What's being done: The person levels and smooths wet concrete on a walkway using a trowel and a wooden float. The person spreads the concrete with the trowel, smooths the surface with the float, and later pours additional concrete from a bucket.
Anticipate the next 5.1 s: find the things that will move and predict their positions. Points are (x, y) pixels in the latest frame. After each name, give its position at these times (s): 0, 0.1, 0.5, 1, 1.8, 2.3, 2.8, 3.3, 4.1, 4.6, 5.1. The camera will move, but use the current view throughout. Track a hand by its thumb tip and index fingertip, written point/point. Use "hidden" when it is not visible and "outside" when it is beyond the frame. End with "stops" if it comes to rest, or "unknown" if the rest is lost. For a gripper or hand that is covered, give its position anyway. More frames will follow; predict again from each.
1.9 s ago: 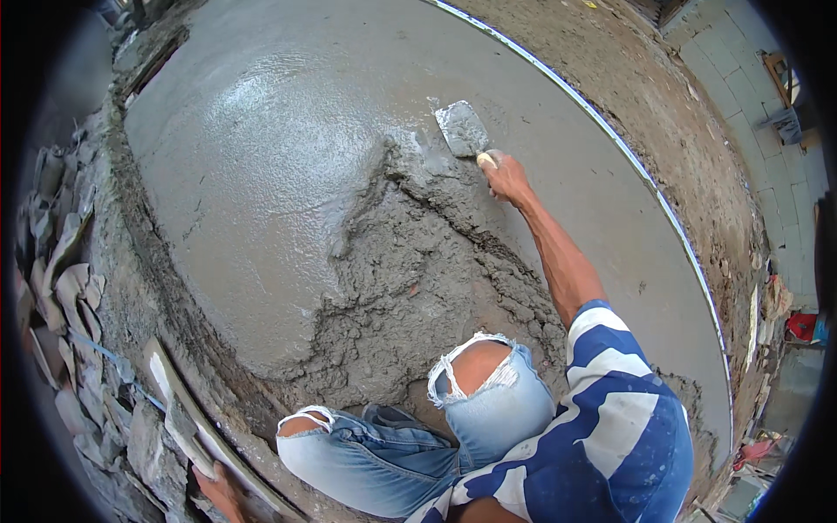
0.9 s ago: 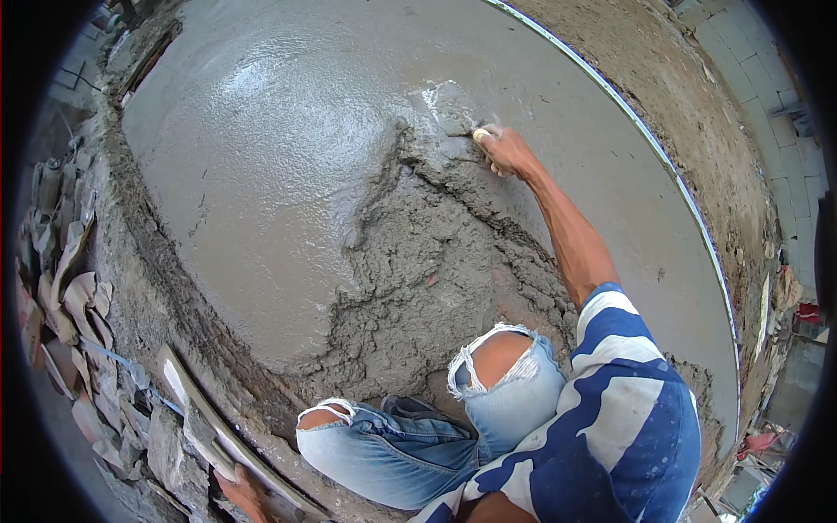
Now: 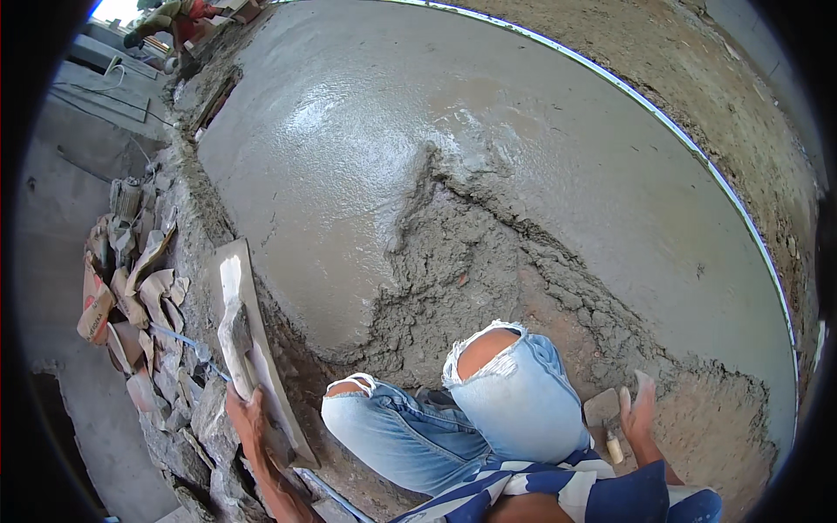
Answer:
long wooden float with white handle: (251, 350) (262, 313) (416, 251) (591, 178) (447, 128) (481, 141) (531, 170) (607, 238) (484, 137) (417, 142) (404, 141)
left hand: (256, 390)/(243, 381) (259, 350)/(245, 339) (397, 260)/(388, 229) (368, 287)/(356, 255) (292, 333)/(286, 328) (313, 292)/(307, 285) (321, 278)/(313, 269) (296, 302)/(289, 291) (278, 381)/(274, 380) (274, 401)/(270, 403) (277, 400)/(274, 402)
right hand: (626, 393)/(639, 373) (605, 319)/(618, 291) (424, 262)/(424, 231) (587, 166)/(599, 155) (433, 96)/(448, 97) (471, 107)/(487, 109) (526, 134)/(540, 138) (625, 206)/(628, 210) (476, 98)/(484, 103) (400, 112)/(412, 115) (379, 114)/(394, 110)

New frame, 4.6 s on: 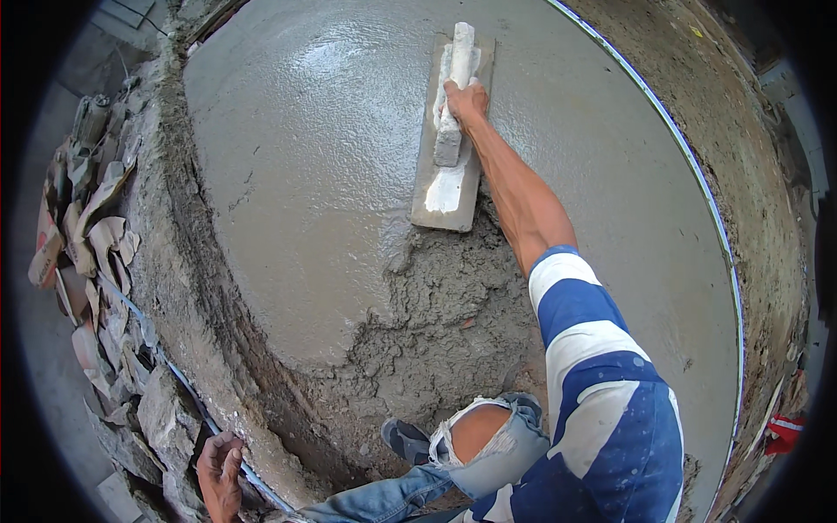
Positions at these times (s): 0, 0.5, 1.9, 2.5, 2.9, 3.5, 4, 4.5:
long wooden float with white handle: (454, 128) (440, 124) (616, 294) (623, 318) (593, 227) (409, 235) (336, 366) (180, 376)
left hand: (240, 450)/(232, 440) (243, 448)/(236, 438) (261, 390)/(256, 370) (260, 412)/(254, 386) (248, 447)/(238, 423) (283, 440)/(259, 411) (310, 360)/(288, 328) (174, 386)/(156, 379)
right hand: (445, 85)/(457, 93) (420, 80)/(438, 80) (637, 267)/(636, 271) (655, 294)/(654, 293) (617, 183)/(617, 187) (402, 199)/(414, 194) (324, 364)/(321, 339) (563, 491)/(570, 498)

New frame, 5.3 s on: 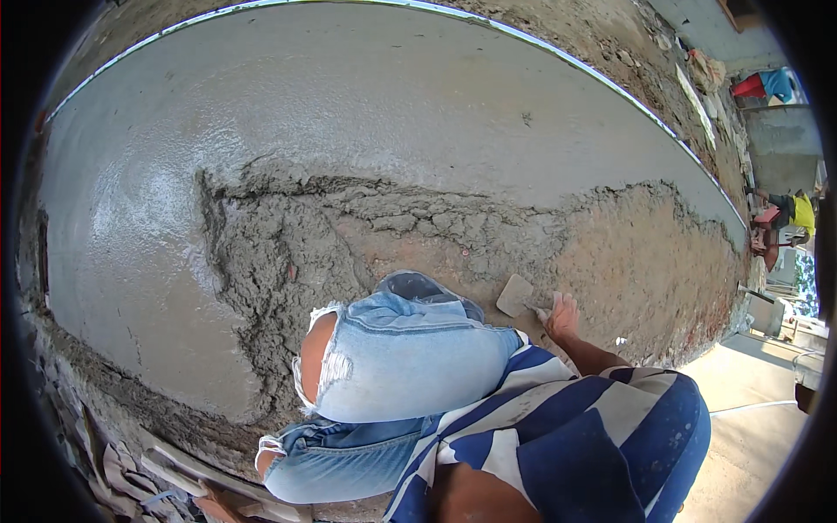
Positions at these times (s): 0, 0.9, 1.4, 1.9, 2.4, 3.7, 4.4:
small metal trowel with wooden handle: (519, 298) (300, 227) (289, 311) (127, 327) (144, 315) (283, 225) hidden
long wooden float with white handle: (209, 484) (229, 485) (224, 476) (214, 469) (211, 469) (216, 478) (148, 400)
left hand: (201, 480)/(203, 490) (200, 480)/(202, 490) (203, 478)/(203, 485) (206, 473)/(206, 484) (210, 476)/(211, 485) (211, 481)/(212, 490) (158, 400)/(138, 399)
right hand: (540, 310)/(557, 296) (336, 248)/(342, 230) (306, 317)/(315, 306) (143, 323)/(138, 313) (150, 323)/(153, 312) (317, 239)/(327, 228) (304, 219)/(273, 174)

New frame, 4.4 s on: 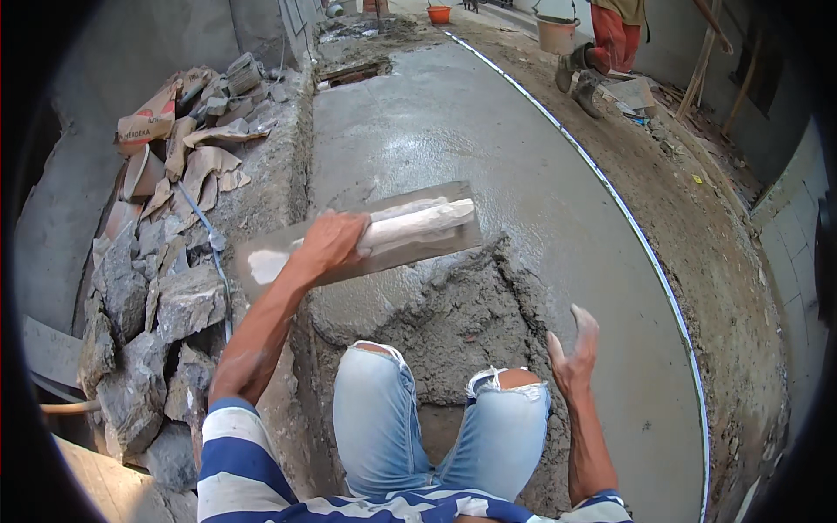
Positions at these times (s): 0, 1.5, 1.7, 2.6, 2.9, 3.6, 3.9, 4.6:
long wooden float with white handle: (360, 239) (424, 201) (418, 204) (401, 217) (385, 221) (375, 259) (396, 303) (342, 274)
left hand: (363, 250)/(358, 229) (269, 244)/(255, 236) (270, 243)/(256, 235) unknown
right hand: (553, 338)/(576, 308) (412, 189)/(427, 181) (406, 193)/(421, 184) (390, 210)/(404, 198) (372, 205)/(388, 195) (374, 255)/(379, 240) (404, 308)/(406, 286) (328, 267)/(346, 259)

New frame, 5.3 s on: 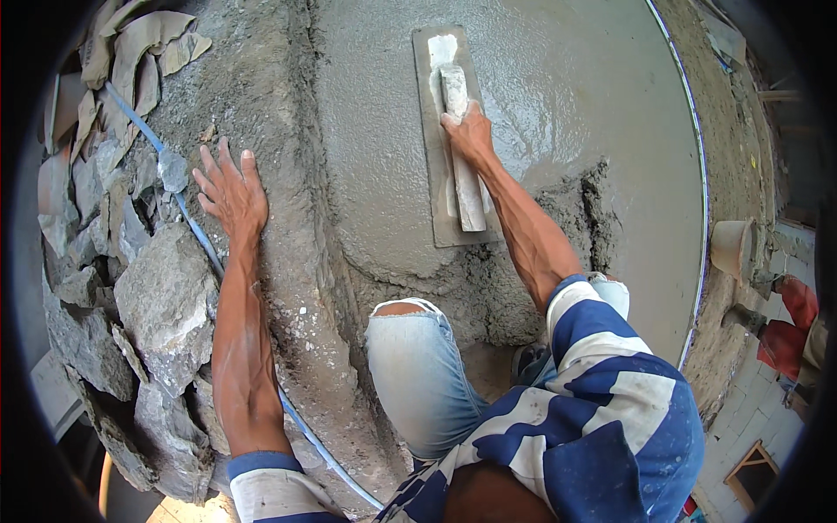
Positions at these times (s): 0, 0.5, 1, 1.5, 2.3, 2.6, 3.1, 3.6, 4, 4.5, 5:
long wooden float with white handle: (456, 136) (515, 144) (401, 106) (473, 76) (573, 169) (541, 133) (485, 76) (554, 104) (589, 138) (633, 238) (589, 176)
right hand: (442, 117)/(465, 111) (516, 131)/(532, 128) (382, 81)/(404, 70) (460, 45)/(481, 49) (587, 150)/(591, 159) (545, 113)/(556, 113) (477, 44)/(494, 47) (560, 72)/(571, 82) (601, 111)/(609, 121) (655, 223)/(653, 230) (598, 153)/(609, 156)

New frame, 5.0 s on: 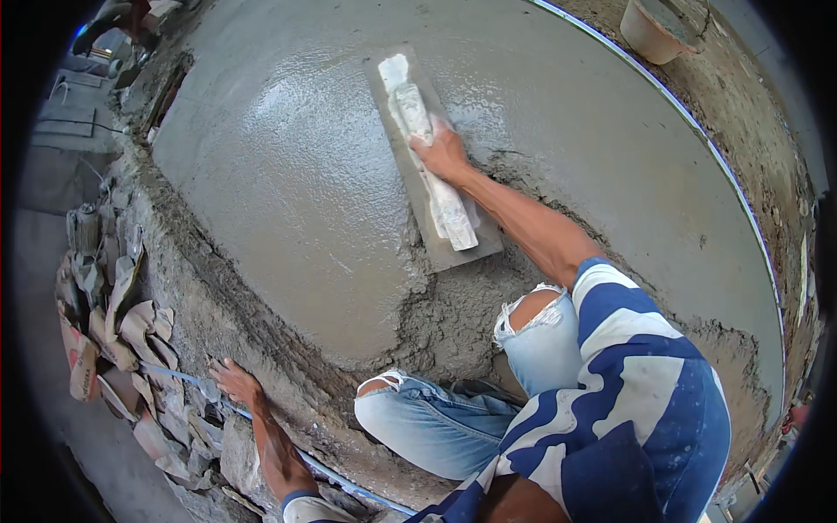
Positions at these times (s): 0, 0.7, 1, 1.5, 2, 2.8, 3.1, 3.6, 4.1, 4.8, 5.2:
small metal trowel with wooden handle: hidden hidden hidden hidden hidden hidden (635, 410) (635, 410) (635, 396) (694, 421) (734, 421)
long wooden float with white handle: (430, 160) (410, 127) (468, 107) (653, 218) (734, 369) (742, 450) (726, 456) (687, 445) (714, 424) stops
right hand: (409, 140)/(431, 124) (385, 107)/(407, 98) (449, 80)/(468, 79) (659, 209)/(670, 206) (731, 364)/(746, 339) (730, 472)/(748, 450) (713, 481)/(725, 463) (677, 461)/(680, 461) (692, 412)/(693, 403) (690, 452)/(690, 451) (730, 449)/(724, 448)

